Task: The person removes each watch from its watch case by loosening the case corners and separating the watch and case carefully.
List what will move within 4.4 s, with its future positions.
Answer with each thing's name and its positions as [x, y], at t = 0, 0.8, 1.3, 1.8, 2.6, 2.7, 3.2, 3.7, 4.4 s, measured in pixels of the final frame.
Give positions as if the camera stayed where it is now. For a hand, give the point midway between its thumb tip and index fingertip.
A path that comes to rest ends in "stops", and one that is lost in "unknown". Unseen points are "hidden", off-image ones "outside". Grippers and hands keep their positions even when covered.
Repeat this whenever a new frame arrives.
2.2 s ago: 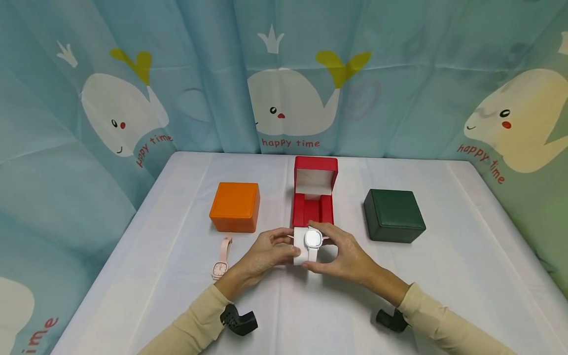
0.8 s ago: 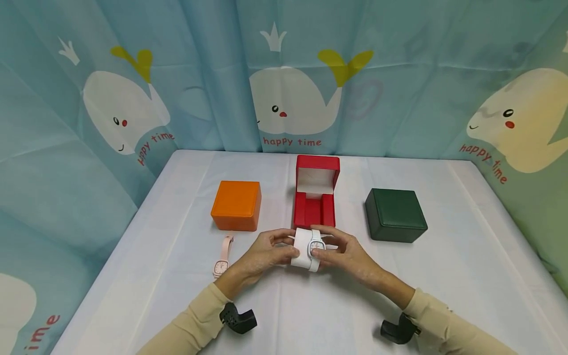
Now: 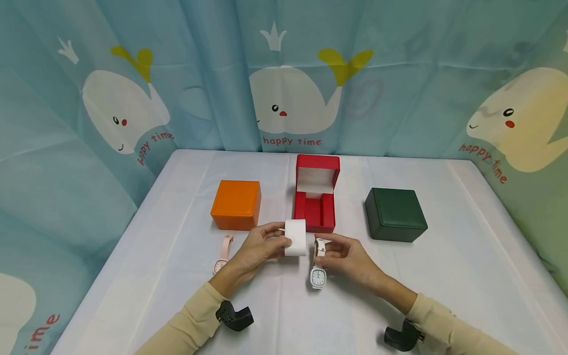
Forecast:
white watch cushion: [296, 238] [297, 230] [298, 227] [300, 220] [311, 214] [313, 213] [319, 209] stops
left hand: [289, 235] [291, 228] [291, 224] [291, 219] [305, 213] [306, 212] [313, 209] [314, 210] [311, 203]
right hand: [316, 249] [310, 260] [309, 261] [322, 235] [328, 223] stops

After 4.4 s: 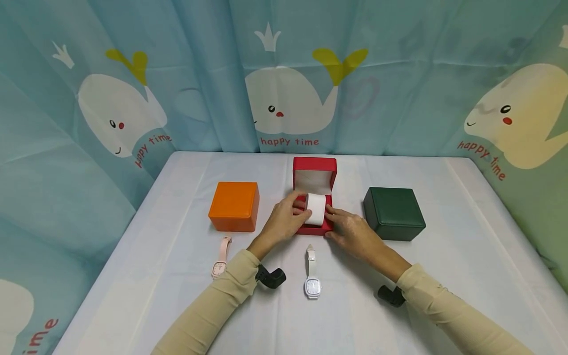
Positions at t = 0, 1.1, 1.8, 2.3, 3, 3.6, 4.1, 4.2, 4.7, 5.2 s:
left hand: [309, 203] [307, 208] [307, 207] [305, 207] [300, 208] [301, 216] stops
right hand: [326, 225] [324, 225] [325, 224] [326, 223] [338, 187] [321, 159] [319, 164] [320, 165] [320, 172] [320, 178]

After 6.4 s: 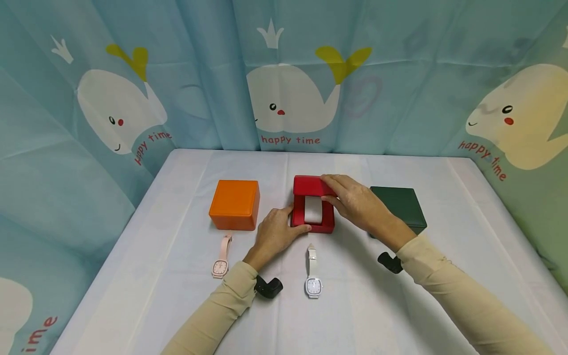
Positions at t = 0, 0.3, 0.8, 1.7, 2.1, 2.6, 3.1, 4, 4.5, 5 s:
right hand: [322, 191] [323, 193] [323, 196] [323, 208] [324, 215] [324, 218] [324, 220] [324, 222] [324, 222] [332, 235]

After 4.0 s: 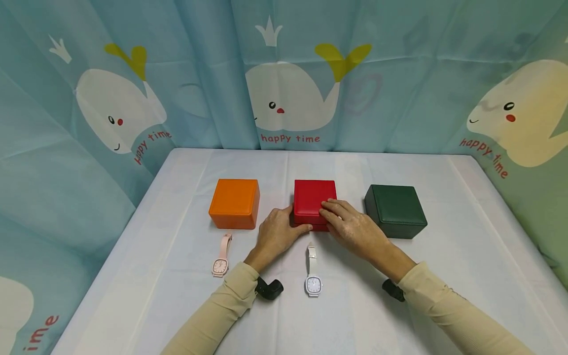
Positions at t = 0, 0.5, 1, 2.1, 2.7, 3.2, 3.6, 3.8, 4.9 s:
left hand: [303, 215] [304, 216] [299, 212] [371, 205] [389, 208] [389, 214] [388, 213] [389, 210] [393, 198]
right hand: [324, 221] [324, 221] [332, 234] [420, 225] [411, 220] [412, 221] [412, 220] [412, 219] [408, 232]

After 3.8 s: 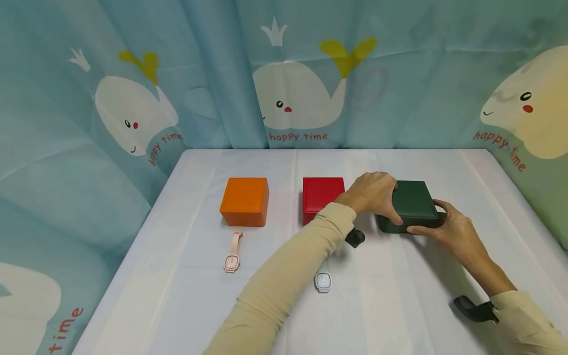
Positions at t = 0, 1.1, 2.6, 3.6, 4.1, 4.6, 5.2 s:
green watch box: [409, 206] [409, 205] [407, 196] [403, 194] stops
left hand: [399, 206] [402, 194] [401, 163] [403, 207] [396, 244] stops
right hand: [423, 216] [419, 228] [418, 223] [419, 210] [406, 210] stops

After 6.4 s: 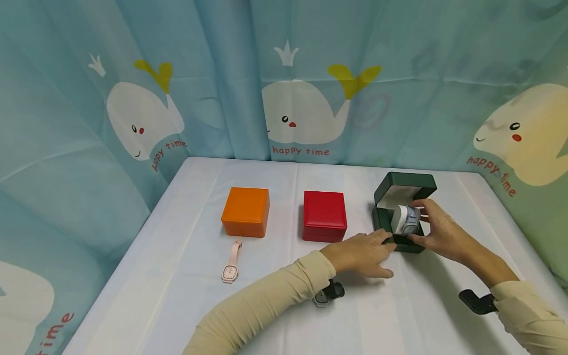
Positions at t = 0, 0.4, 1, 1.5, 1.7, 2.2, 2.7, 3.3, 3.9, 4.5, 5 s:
blue wristwatch: [411, 223] [415, 222] [412, 236] [403, 250] [399, 254] [397, 259] [394, 259] stops
white watch cushion: [402, 220] [405, 218] [401, 232] [393, 247] [389, 251] [388, 256] [384, 257] stops
left hand: [396, 262] [398, 241] [395, 229] [392, 240] [388, 244] [388, 248] [385, 247] [383, 247] stops
right hand: [411, 224] [414, 224] [410, 236] [399, 249] [396, 251] [384, 258] [382, 258] [388, 245] [392, 245] stops

